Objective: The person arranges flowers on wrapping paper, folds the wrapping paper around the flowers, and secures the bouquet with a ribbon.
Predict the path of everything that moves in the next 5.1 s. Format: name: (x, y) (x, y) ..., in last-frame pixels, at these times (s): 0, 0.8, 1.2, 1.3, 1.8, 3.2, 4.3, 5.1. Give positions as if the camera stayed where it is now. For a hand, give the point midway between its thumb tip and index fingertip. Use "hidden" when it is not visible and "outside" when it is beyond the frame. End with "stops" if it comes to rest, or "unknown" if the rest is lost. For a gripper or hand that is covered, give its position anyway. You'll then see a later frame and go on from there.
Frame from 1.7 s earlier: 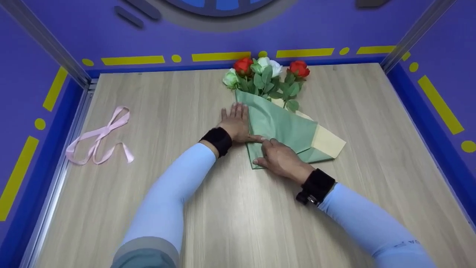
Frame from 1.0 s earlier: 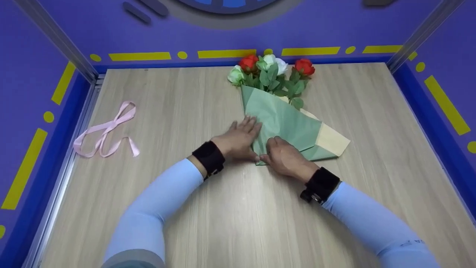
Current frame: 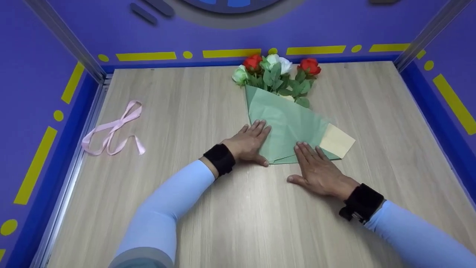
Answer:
bunch of red and white roses: (276, 75) (276, 75) (276, 75) (276, 75) (276, 75) (276, 75) (267, 72) (259, 72)
green wrapping paper: (287, 127) (287, 126) (286, 126) (287, 126) (286, 127) (288, 128) (268, 116) (259, 120)
right hand: (296, 164) (328, 114) (323, 118) (325, 117) (329, 148) (326, 134) (270, 138) (259, 147)

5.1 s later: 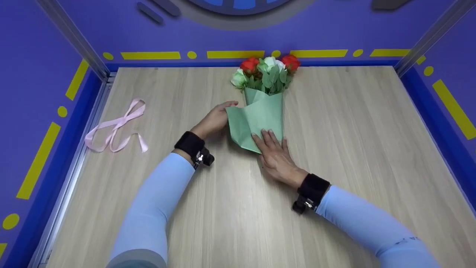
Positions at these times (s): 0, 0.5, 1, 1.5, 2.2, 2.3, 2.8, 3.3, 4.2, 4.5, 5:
right hand: (261, 147) (258, 149) (273, 145) (270, 149) (271, 146) (272, 144) (272, 136) (271, 124) (272, 131) (275, 159) (280, 184)

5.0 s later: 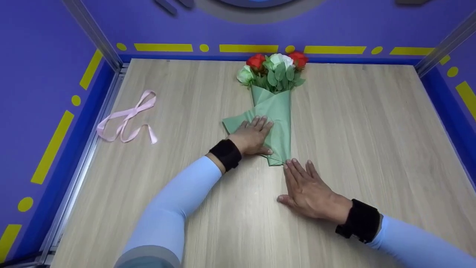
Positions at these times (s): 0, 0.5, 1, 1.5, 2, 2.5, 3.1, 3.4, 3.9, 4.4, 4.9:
bunch of red and white roses: (272, 71) (272, 71) (272, 71) (272, 71) (272, 71) (272, 71) (272, 71) (289, 71) (318, 72) (346, 72) (361, 71)
green wrapping paper: (272, 119) (272, 120) (272, 121) (268, 124) (269, 120) (268, 123) (268, 121) (283, 120) (307, 119) (336, 118) (354, 116)
right hand: (285, 183) (279, 149) (275, 151) (276, 151) (276, 151) (275, 149) (261, 143) unknown

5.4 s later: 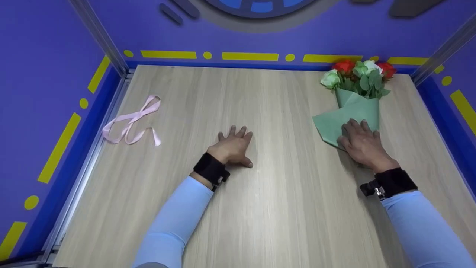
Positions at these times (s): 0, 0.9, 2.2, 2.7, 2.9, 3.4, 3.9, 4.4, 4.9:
pink ribbon: (134, 118) (134, 118) (134, 118) (145, 115) (161, 118) (179, 132) (194, 144) (246, 161) (268, 158)
right hand: (344, 134) (319, 131) (288, 138) (271, 142) (264, 143) (276, 156) (315, 152) (353, 149) (381, 158)

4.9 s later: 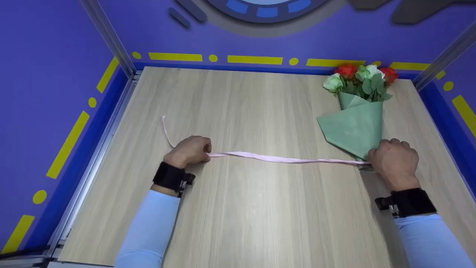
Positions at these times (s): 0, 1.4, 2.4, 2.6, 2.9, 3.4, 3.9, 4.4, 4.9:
green wrapping paper: (358, 127) (358, 127) (358, 127) (358, 127) (358, 127) (356, 125) (352, 123) (347, 120) (338, 119)
left hand: (211, 160) (196, 168) (246, 140) (261, 138) (274, 139) (273, 141) (269, 141) (267, 140) (267, 138)
right hand: (384, 160) (341, 169) (371, 137) (382, 137) (373, 144) (370, 139) (363, 135) (350, 132) (339, 130)

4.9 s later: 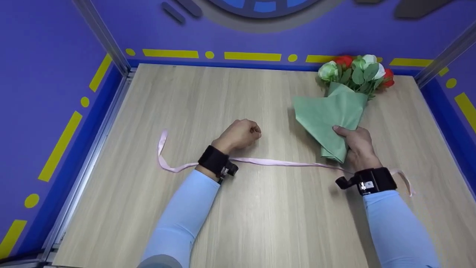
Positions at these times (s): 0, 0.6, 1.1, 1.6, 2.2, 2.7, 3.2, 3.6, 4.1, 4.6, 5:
bunch of red and white roses: (357, 74) (328, 64) (291, 67) (279, 85) (276, 92) (295, 75) (288, 68) (292, 68) (292, 68) (292, 74) (298, 71)
green wrapping paper: (336, 118) (307, 118) (281, 126) (275, 139) (273, 142) (280, 132) stops
left hand: (263, 137) (271, 128) (267, 128) (265, 138) (262, 139) (258, 132) (251, 126) (250, 126) (246, 116) (246, 112) (252, 116)
right hand: (338, 129) (311, 130) (283, 138) (277, 153) (280, 153) (283, 146) stops

